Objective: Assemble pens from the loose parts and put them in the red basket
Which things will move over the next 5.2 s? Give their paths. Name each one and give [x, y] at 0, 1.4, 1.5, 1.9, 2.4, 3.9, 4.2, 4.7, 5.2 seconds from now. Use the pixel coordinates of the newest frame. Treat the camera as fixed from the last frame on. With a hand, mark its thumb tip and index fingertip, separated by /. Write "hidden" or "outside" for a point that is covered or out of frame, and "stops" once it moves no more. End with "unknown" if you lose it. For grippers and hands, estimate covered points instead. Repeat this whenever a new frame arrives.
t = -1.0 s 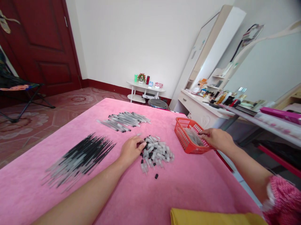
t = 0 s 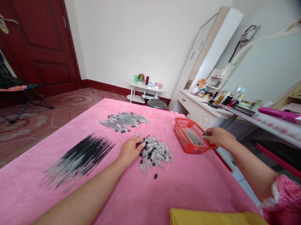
translucent pen barrel: hidden hidden hidden hidden hidden hidden [142, 119] [143, 126] [139, 128]
left hand: [144, 144]/[145, 145] [145, 144]/[145, 145] [145, 144]/[145, 145] [145, 145]/[144, 145] [144, 145]/[144, 145] [140, 140]/[142, 134] [138, 139]/[141, 133] [137, 133]/[138, 128] [129, 123]/[131, 122]

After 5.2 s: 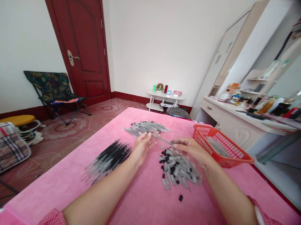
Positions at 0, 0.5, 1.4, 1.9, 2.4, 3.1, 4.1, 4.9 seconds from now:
translucent pen barrel: [163, 139] [174, 139] [175, 140] [174, 141] [175, 140] [175, 141] [177, 140] [186, 138]
left hand: [152, 133]/[154, 132] [163, 146]/[161, 146] [159, 144]/[158, 146] [156, 142]/[158, 152] [158, 142]/[159, 150] [156, 140]/[156, 154] [159, 142]/[161, 151] [163, 148]/[162, 154]
right hand: [174, 145]/[172, 144] [178, 136]/[176, 141] [176, 137]/[175, 140] [175, 139]/[173, 141] [176, 139]/[174, 141] [175, 140]/[173, 140] [178, 138]/[176, 139] [187, 135]/[184, 137]

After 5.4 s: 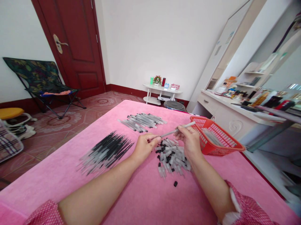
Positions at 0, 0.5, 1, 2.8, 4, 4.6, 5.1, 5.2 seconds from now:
translucent pen barrel: [179, 129] [185, 126] [176, 126] [184, 126] hidden hidden hidden hidden
black ink refill: [162, 136] [134, 134] hidden hidden hidden hidden hidden hidden
translucent pen barrel: hidden hidden hidden hidden hidden [161, 121] [161, 128] [162, 129]
left hand: [161, 138]/[163, 140] [133, 137]/[130, 143] [142, 141]/[142, 131] [170, 130]/[168, 139] [160, 133]/[159, 142] [158, 133]/[159, 139] [159, 132]/[163, 129] [159, 132]/[163, 130]
right hand: [179, 126]/[177, 129] [185, 123]/[183, 125] [174, 126]/[172, 124] [182, 123]/[178, 126] [174, 126]/[171, 124] [164, 122]/[163, 122] [164, 126]/[164, 126] [163, 126]/[164, 126]

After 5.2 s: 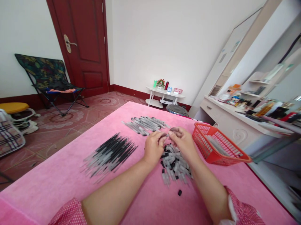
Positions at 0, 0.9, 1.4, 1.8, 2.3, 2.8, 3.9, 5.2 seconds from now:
translucent pen barrel: [168, 135] [170, 137] [155, 139] [163, 136] [187, 124] [182, 127] stops
left hand: [165, 138]/[169, 135] [170, 141]/[170, 146] [152, 127]/[153, 127] [162, 127]/[165, 127] [175, 138]/[172, 134] [166, 131]/[168, 142] [165, 131]/[165, 140] [170, 133]/[171, 143]
right hand: [170, 132]/[170, 131] [172, 135]/[174, 138] [178, 145]/[183, 149] [162, 143]/[166, 148] [178, 125]/[178, 130] [173, 128]/[172, 132] [175, 129]/[174, 131] [175, 130]/[173, 132]

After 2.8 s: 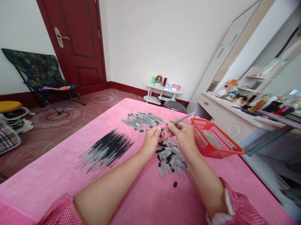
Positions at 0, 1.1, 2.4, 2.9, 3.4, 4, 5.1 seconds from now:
translucent pen barrel: [178, 121] [179, 123] [177, 123] [176, 124] [180, 121] [211, 117] hidden
black ink refill: hidden hidden hidden hidden [163, 134] [160, 129] [131, 124]
left hand: [161, 126]/[164, 136] [160, 126]/[161, 135] [165, 127]/[166, 137] [160, 128]/[154, 140] [160, 130]/[164, 131] [162, 131]/[161, 134] [134, 124]/[132, 129]
right hand: [168, 122]/[168, 126] [171, 124]/[170, 125] [170, 124]/[169, 126] [168, 128]/[165, 128] [174, 123]/[172, 125] [205, 120]/[208, 128] [175, 122]/[171, 124]

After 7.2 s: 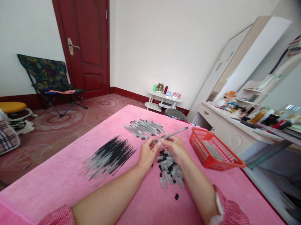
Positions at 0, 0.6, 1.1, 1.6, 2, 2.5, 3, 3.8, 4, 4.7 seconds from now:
translucent pen barrel: [174, 133] [171, 137] [173, 136] [192, 129] [165, 141] [166, 146] [165, 133] [171, 138] stops
left hand: [161, 142]/[161, 141] [161, 145]/[161, 147] [162, 144]/[161, 151] [164, 145]/[164, 154] [159, 142]/[158, 134] [159, 147]/[159, 146] [152, 137]/[152, 142] [159, 140]/[159, 150] [157, 139]/[157, 148] [160, 141]/[158, 152]
right hand: [161, 139]/[161, 139] [164, 136]/[164, 142] [164, 138]/[165, 142] [185, 130]/[184, 134] [170, 152]/[172, 155] [176, 151]/[175, 148] [175, 134]/[173, 134] [168, 136]/[167, 139] [170, 135]/[167, 138] [168, 137]/[166, 140]

